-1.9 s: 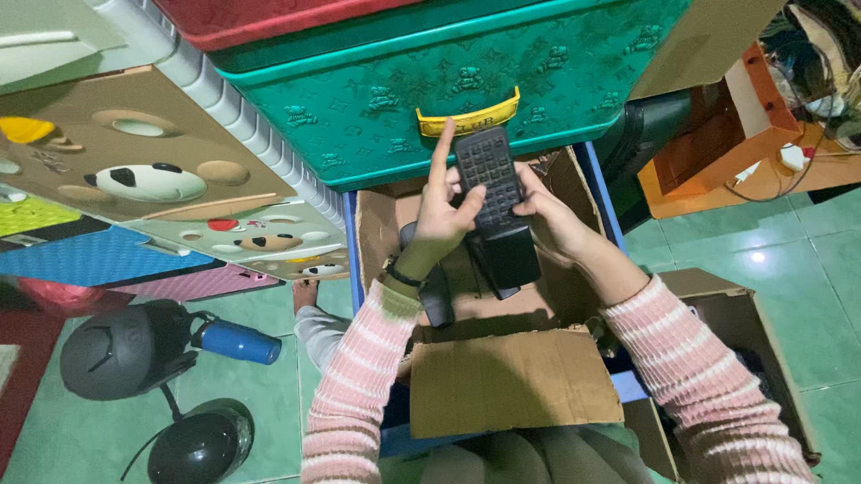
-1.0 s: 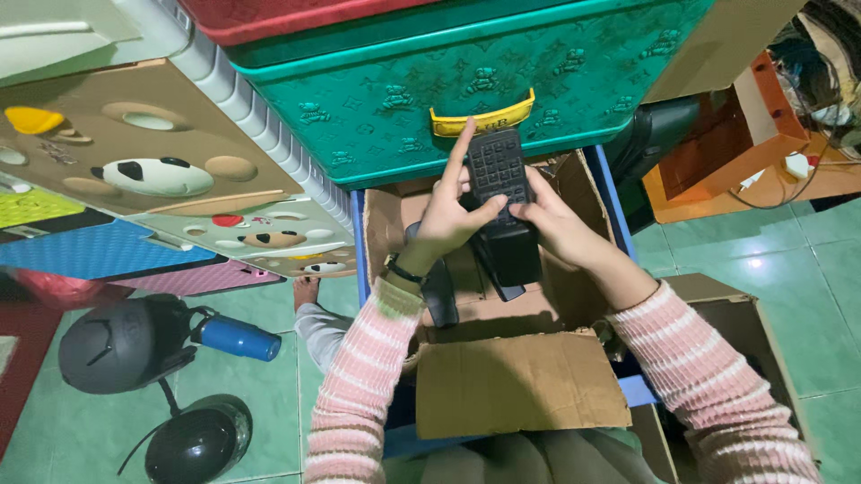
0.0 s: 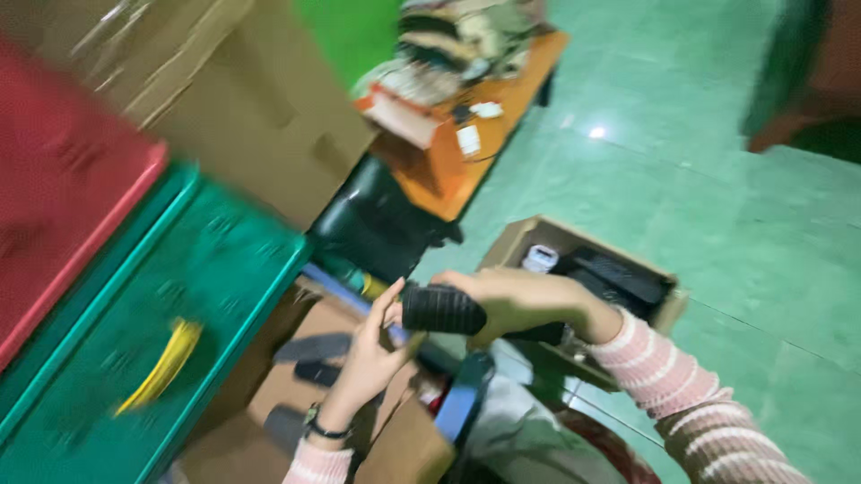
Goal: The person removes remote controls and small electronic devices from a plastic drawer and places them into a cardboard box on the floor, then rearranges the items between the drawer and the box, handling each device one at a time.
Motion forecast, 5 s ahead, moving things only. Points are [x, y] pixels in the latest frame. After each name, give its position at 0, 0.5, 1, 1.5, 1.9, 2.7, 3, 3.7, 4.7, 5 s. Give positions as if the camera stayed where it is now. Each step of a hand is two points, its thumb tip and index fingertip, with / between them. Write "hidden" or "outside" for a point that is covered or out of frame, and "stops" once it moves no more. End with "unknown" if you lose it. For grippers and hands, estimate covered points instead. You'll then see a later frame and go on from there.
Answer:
black remote with dark buttons: [468, 313] [560, 291] [587, 354] [595, 316] [593, 316] [592, 310] [594, 311] [596, 291] hidden hidden
long black remote with white buttons: [326, 375] [326, 375] [326, 375] [326, 375] [326, 375] [326, 375] [326, 375] [326, 375] [326, 375] [350, 368]
left hand: [417, 339]/[401, 280] [515, 300]/[528, 253] [509, 326]/[517, 295] [507, 312]/[512, 282] [501, 315]/[504, 287] [501, 315]/[499, 291] [506, 313]/[502, 287] [253, 355]/[247, 329] [331, 362]/[331, 350] [318, 360]/[315, 348]
right hand: [478, 352]/[431, 294] [548, 314]/[554, 267] [579, 374]/[578, 331] [582, 332]/[582, 295] [583, 335]/[589, 301] [589, 329]/[598, 304] [581, 335]/[598, 312] [592, 303]/[616, 284] [322, 344]/[312, 335] [389, 377]/[357, 331]

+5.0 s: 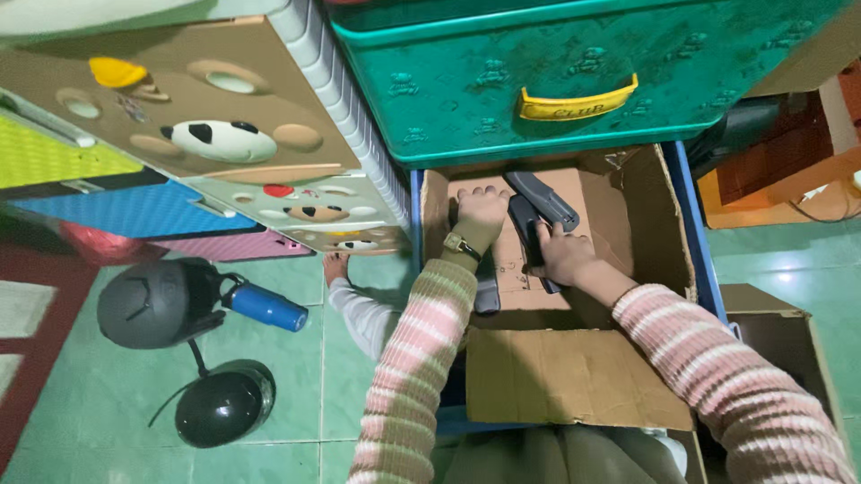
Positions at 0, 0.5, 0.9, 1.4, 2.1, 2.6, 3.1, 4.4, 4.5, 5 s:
long black remote with white buttons: [534, 242] [534, 218] [584, 192] [593, 215] [569, 192] [568, 193] [567, 197] [579, 218] [578, 214] [797, 244]
left hand: [500, 205]/[505, 195] [502, 205]/[511, 187] [576, 225]/[581, 202] [592, 226]/[595, 215] [559, 202]/[563, 163] [555, 209]/[558, 164] [555, 203]/[557, 185] [555, 202]/[544, 216] [552, 201]/[542, 214] [561, 266]/[580, 246]
right hand: [529, 276]/[542, 219] [546, 242]/[562, 199] [591, 167]/[586, 152] [607, 171]/[565, 157] [566, 220]/[549, 171] [568, 220]/[554, 161] [568, 205]/[554, 183] [573, 189]/[555, 179] [571, 191]/[556, 184] [837, 230]/[804, 234]

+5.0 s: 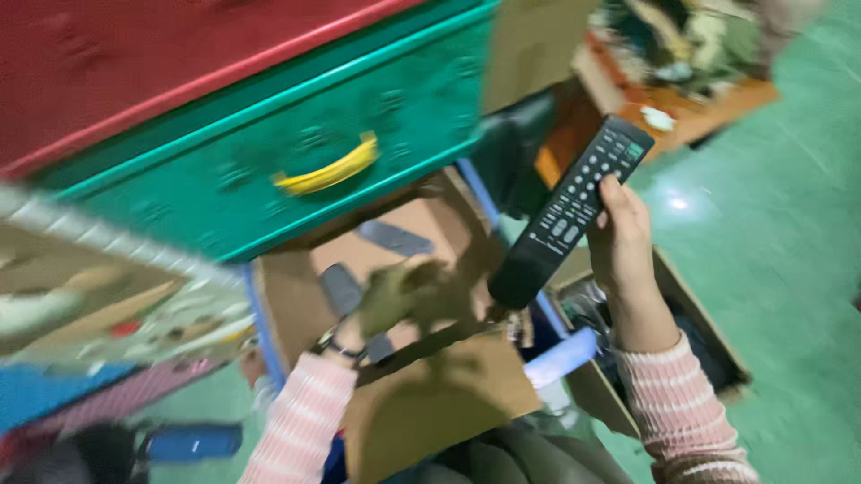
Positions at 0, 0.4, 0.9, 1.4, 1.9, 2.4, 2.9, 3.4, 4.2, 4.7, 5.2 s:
long black remote with white buttons: [570, 212] [692, 355] [695, 421] [718, 342] [699, 343] [696, 333] stops
gray remote with red power button: [396, 238] [396, 238] [396, 238] [396, 238] [396, 238] [396, 238] [396, 238] [396, 238] [387, 234] [411, 229] [400, 231]
left hand: [434, 290]/[444, 266] [425, 265]/[435, 272] [586, 307]/[581, 291] [597, 318]/[590, 294] [591, 316]/[586, 296] [591, 315]/[586, 295] [568, 303]/[569, 253] [347, 271]/[360, 245] [378, 264]/[366, 243] [398, 258]/[382, 233] [396, 263]/[385, 224]
right hand: [608, 185]/[591, 195] [698, 329]/[681, 318] [654, 394]/[685, 393] [646, 340]/[661, 317] [646, 347]/[656, 327] [627, 372]/[650, 354] [635, 420]/[661, 404] [660, 321]/[694, 303] [397, 256]/[396, 230] [428, 267]/[409, 232] [410, 253]/[411, 221]

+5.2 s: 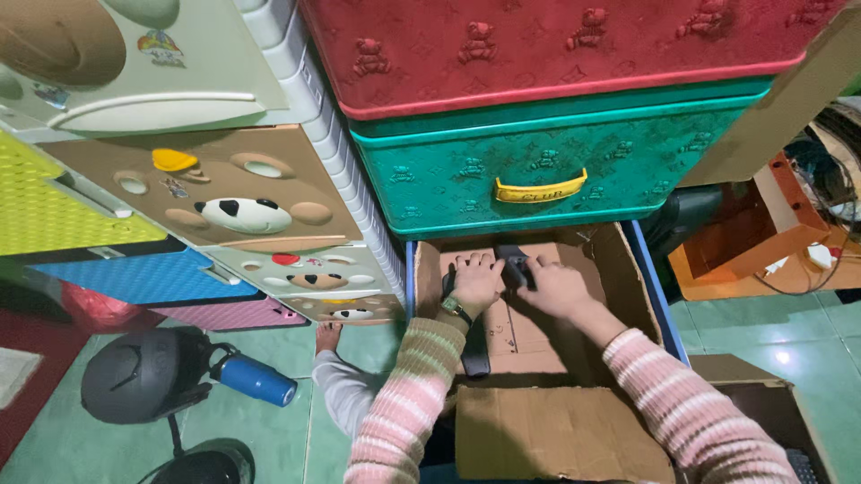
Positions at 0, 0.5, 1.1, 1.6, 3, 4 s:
gray remote with red power button: [517, 268] [536, 261] [544, 247] [556, 258] [544, 270] [551, 272]
left hand: [500, 294]/[504, 256] [528, 286]/[521, 241] [535, 274]/[537, 240] [539, 287]/[534, 255] [525, 309]/[528, 269] [529, 305]/[535, 272]
right hand: [519, 291]/[529, 262] [559, 237]/[555, 236] [588, 214]/[580, 208] [579, 272]/[597, 219] [572, 275]/[571, 234] [591, 258]/[575, 245]

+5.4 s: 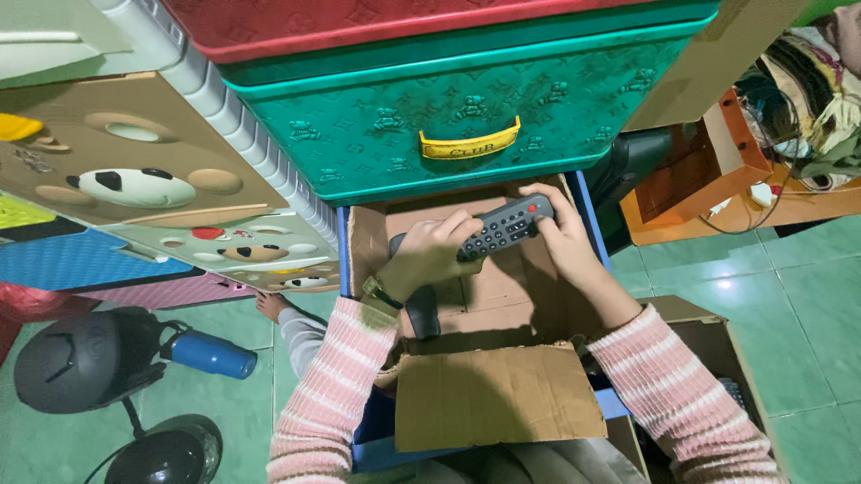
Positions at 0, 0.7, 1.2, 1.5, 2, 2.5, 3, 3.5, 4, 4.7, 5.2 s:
left hand: [479, 260]/[477, 229] [477, 258]/[475, 226] [489, 264]/[487, 221] [491, 258]/[496, 207] [489, 232]/[491, 196] [487, 223]/[490, 210] [483, 240]/[488, 209] [482, 237]/[485, 207] [485, 247]/[491, 201] [488, 256]/[487, 203] [486, 236]/[494, 204]
right hand: [537, 217]/[523, 190] [537, 226]/[524, 186] [536, 231]/[529, 188] [528, 231]/[525, 193] [513, 235]/[533, 171] [507, 235]/[529, 170] [511, 231]/[527, 171] [502, 250]/[520, 174] [499, 250]/[522, 171] [500, 265]/[516, 175] [496, 253]/[508, 178]

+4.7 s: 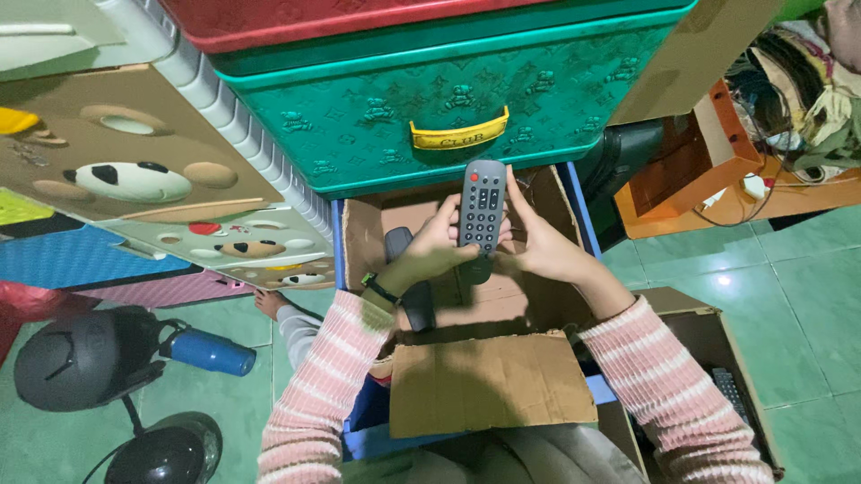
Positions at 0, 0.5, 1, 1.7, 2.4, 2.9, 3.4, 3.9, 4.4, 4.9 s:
gray remote with red power button: [480, 221] [480, 227] [479, 238] [479, 222] outside [672, 422] [664, 422] [671, 426] [678, 427] hidden
left hand: [482, 250]/[481, 197] [480, 229]/[488, 198] [467, 224]/[480, 207] [464, 211]/[473, 202] [495, 259]/[506, 253] [655, 377]/[656, 358] [628, 360]/[625, 342] [616, 354]/[611, 337] [632, 315]/[642, 315] [433, 239]/[428, 223]
right hand: [494, 258]/[508, 168] [490, 246]/[501, 171] [490, 241]/[494, 181] [478, 266]/[489, 177] outside [651, 432]/[685, 423] [638, 433]/[662, 420] [639, 435]/[666, 423] [706, 472]/[703, 469] [729, 412]/[707, 403]

